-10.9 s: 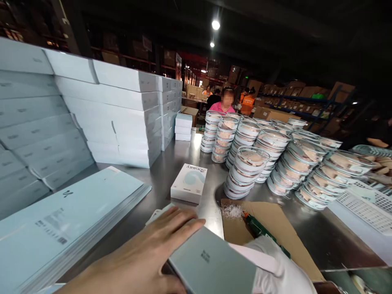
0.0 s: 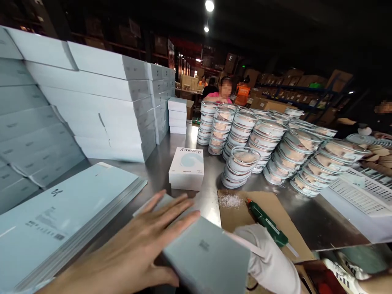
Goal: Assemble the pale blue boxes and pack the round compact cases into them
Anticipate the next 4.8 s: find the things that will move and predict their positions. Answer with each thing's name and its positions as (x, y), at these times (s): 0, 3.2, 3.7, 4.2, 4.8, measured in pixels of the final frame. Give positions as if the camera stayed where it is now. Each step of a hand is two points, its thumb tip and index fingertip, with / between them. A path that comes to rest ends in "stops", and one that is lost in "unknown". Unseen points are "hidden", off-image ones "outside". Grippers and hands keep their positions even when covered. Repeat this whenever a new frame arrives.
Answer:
green hot glue gun: (267, 224) hidden (266, 230) (258, 224) (262, 229)
pale blue box: (202, 249) (209, 213) (204, 226) (202, 227) (195, 232)
left hand: (177, 269)/(190, 219) (199, 232)/(205, 207) (188, 233)/(193, 209) (183, 250)/(194, 220) (185, 242)/(195, 235)

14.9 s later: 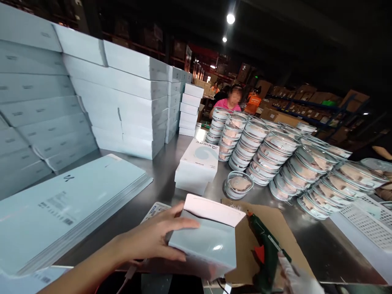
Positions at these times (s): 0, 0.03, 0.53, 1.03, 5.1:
pale blue box: (205, 238) (205, 237) (201, 241) (222, 231) (204, 146)
pale blue box: (67, 203) (67, 203) (67, 203) (67, 203) (197, 263)
left hand: (180, 262)/(197, 226) (180, 262)/(198, 226) (185, 255)/(193, 245) (176, 215)/(181, 190) outside/(195, 258)
right hand: (270, 246)/(269, 245) (268, 246)/(269, 242) (219, 267)/(219, 244) (235, 242)/(234, 226) unknown

